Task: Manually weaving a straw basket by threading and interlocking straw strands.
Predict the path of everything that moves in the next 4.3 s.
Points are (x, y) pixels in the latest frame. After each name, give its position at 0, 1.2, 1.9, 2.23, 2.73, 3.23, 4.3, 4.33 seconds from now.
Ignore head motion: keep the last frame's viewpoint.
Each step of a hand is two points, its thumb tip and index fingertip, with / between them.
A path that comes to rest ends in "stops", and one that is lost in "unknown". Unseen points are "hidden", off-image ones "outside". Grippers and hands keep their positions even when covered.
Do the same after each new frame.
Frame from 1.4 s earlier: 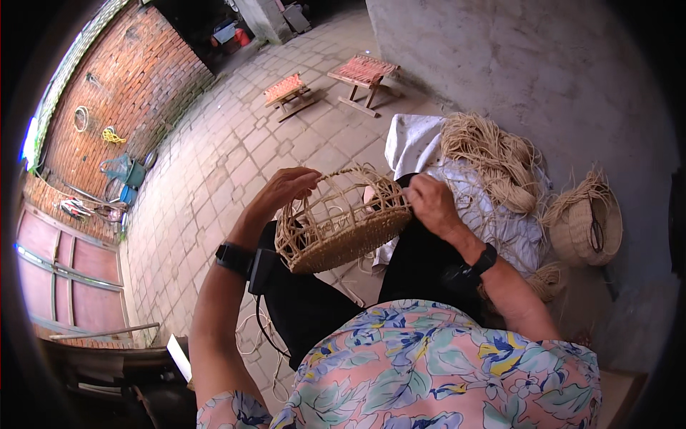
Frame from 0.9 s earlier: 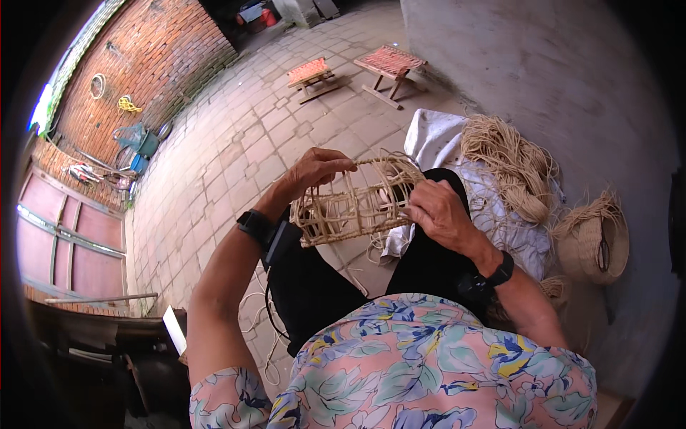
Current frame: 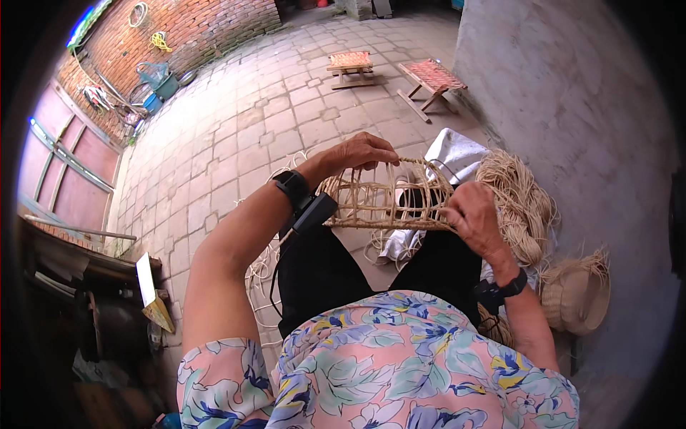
long twisted straw strand: (445, 168) (464, 256) (464, 254) (465, 249) (456, 226) (463, 229) (455, 209) (455, 209)
left hand: (395, 157)/(394, 166) (395, 157)/(393, 166) (378, 149)/(380, 148) (340, 203)/(353, 178) (354, 208)/(357, 177) (387, 215)/(400, 177) (411, 215)/(439, 181) (412, 214)/(439, 180)
right hand: (448, 208)/(460, 205) (482, 211)/(481, 201) (551, 255)/(552, 257) (454, 280)/(441, 282) (473, 224)/(455, 221) (465, 224)/(445, 221) (414, 217)/(418, 218) (414, 217)/(417, 218)

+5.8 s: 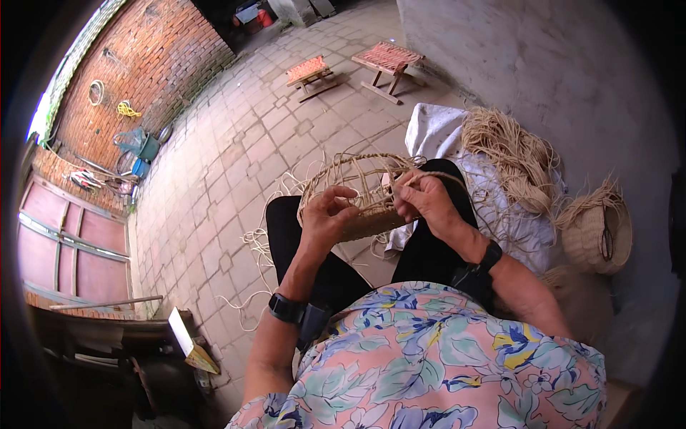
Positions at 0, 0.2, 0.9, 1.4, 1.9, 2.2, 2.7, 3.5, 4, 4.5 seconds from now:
open-weave straw basket: (362, 196) (361, 197) (365, 193) (362, 188) (361, 199) (359, 198) (360, 201) (350, 191) (345, 194) (373, 200)
long twisted straw strand: (434, 174) (416, 149) (433, 170) (410, 142) (400, 143) (414, 156) (443, 189) (408, 193) (445, 212) (438, 186)
left hand: (358, 212)/(354, 196) (360, 208)/(355, 193) (359, 210)/(353, 197) (386, 200)/(383, 198) (365, 163)/(361, 151) (350, 159)/(348, 137) (175, 233)/(175, 224) (388, 196)/(393, 186) (397, 205)/(409, 198) (324, 209)/(320, 193)
right hand: (397, 186)/(396, 192) (375, 175)/(372, 173) (395, 199)/(393, 181) (421, 175)/(422, 176) (390, 188)/(388, 185) (392, 188)/(395, 176) (470, 183)/(476, 176) (419, 195)/(421, 189) (501, 178)/(497, 182) (442, 167)/(439, 178)

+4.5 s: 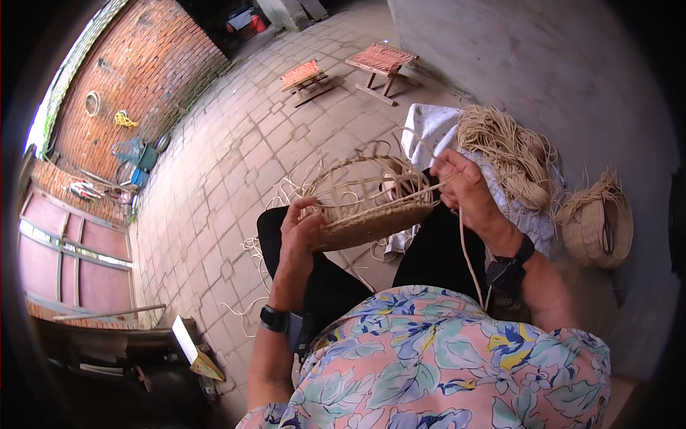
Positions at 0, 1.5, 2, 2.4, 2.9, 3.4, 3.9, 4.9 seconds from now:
open-weave straw basket: (370, 204) (360, 198) (361, 199) (349, 200) (359, 195) (361, 194) (355, 203) (351, 201)
long twisted straw strand: (434, 189) (417, 244) (367, 178) (425, 245) (408, 246) (408, 247) (422, 247) (417, 249)
left hand: (321, 214)/(316, 199) (364, 220)/(367, 212) (372, 235)/(369, 212) (390, 210)/(389, 179) (366, 211)/(367, 204) (366, 212)/(369, 205) (384, 199)/(386, 178) (393, 201)/(394, 196)
right hand: (437, 169)/(434, 180) (374, 193)/(365, 180) (382, 200)/(369, 185) (416, 192)/(407, 176) (386, 196)/(387, 193) (394, 199)/(392, 197) (434, 180)/(438, 178) (407, 200)/(396, 198)

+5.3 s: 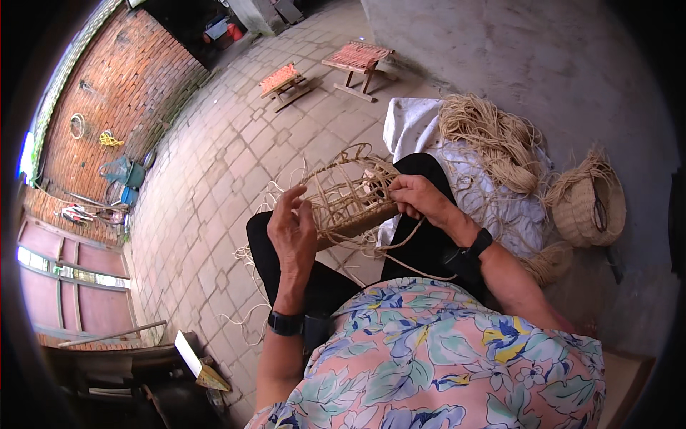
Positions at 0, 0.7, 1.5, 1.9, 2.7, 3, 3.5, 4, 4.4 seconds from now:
open-weave straw basket: (343, 204) (344, 201) (340, 202) (335, 204) (328, 205) stops
long twisted straw strand: (402, 242) (450, 176) (431, 178) (435, 187) (416, 197) (416, 197) (429, 202) (416, 197) (432, 203)
left hand: (308, 203)/(305, 190) (300, 219)/(301, 209) (301, 222)/(304, 214) (311, 220)/(318, 218) (328, 218)/(323, 223) (327, 237)/(318, 222) (308, 229)/(304, 213) (319, 223)/(315, 196) (316, 223)/(314, 212)
right hand: (390, 193)/(388, 197) (500, 159)/(500, 165) (471, 171)/(476, 176) (495, 169)/(495, 164) (347, 224)/(335, 220) (353, 223)/(340, 221) (372, 195)/(361, 195) (339, 222)/(327, 224) (371, 193)/(360, 190)

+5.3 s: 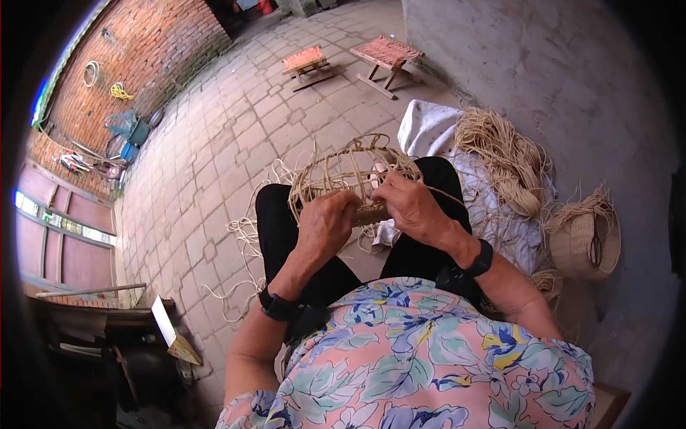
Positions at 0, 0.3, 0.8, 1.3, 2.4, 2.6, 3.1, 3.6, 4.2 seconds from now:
open-weave straw basket: (354, 186) (353, 186) (352, 184) (372, 192) (358, 190) (358, 191) (361, 190) (360, 183) (367, 187)
long twisted straw strand: (445, 193) (446, 192) (449, 189) (423, 178) (433, 169) (431, 170) (447, 172) (445, 149) (410, 172)
left hand: (353, 206)/(355, 204) (355, 220)/(356, 202) (376, 203)/(384, 189) (342, 197)/(345, 188) (349, 207)/(348, 196) (349, 205)/(347, 194) (352, 208)/(346, 199) (375, 191)/(371, 188) (369, 179)/(370, 173)
right hand: (392, 203)/(381, 196) (398, 206)/(385, 201) (397, 205)/(398, 197) (450, 175)/(432, 173) (398, 168)/(379, 160) (396, 181)/(387, 187) (413, 185)/(410, 193) (410, 162)/(407, 163) (375, 184)/(368, 177)

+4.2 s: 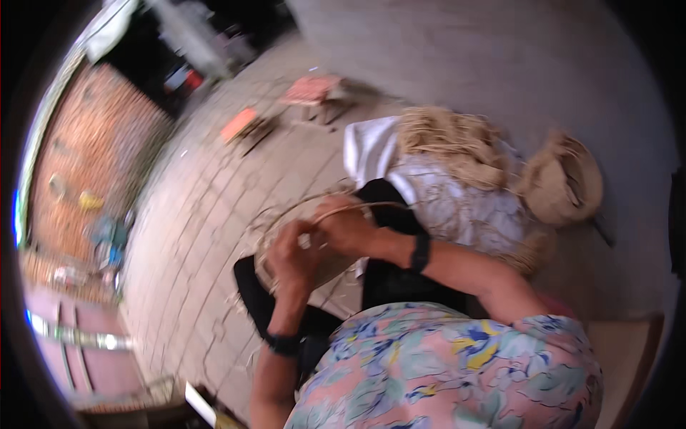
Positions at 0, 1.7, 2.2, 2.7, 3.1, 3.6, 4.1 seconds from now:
long twisted straw strand: (348, 208) (405, 224) (386, 210) (380, 194) (360, 185) (344, 201) (361, 187)
left hand: (310, 231)/(309, 226) (289, 266)/(282, 254) (320, 259)/(320, 245) (325, 252)/(325, 237) (330, 249)/(331, 239) (334, 249)/(333, 235) (311, 236)/(316, 230)
right hand: (320, 232)/(312, 227) (519, 178)/(521, 188) (368, 218)/(358, 231) (357, 204)/(353, 211) (334, 214)/(332, 214) (332, 230)/(334, 228) (346, 223)/(340, 215)

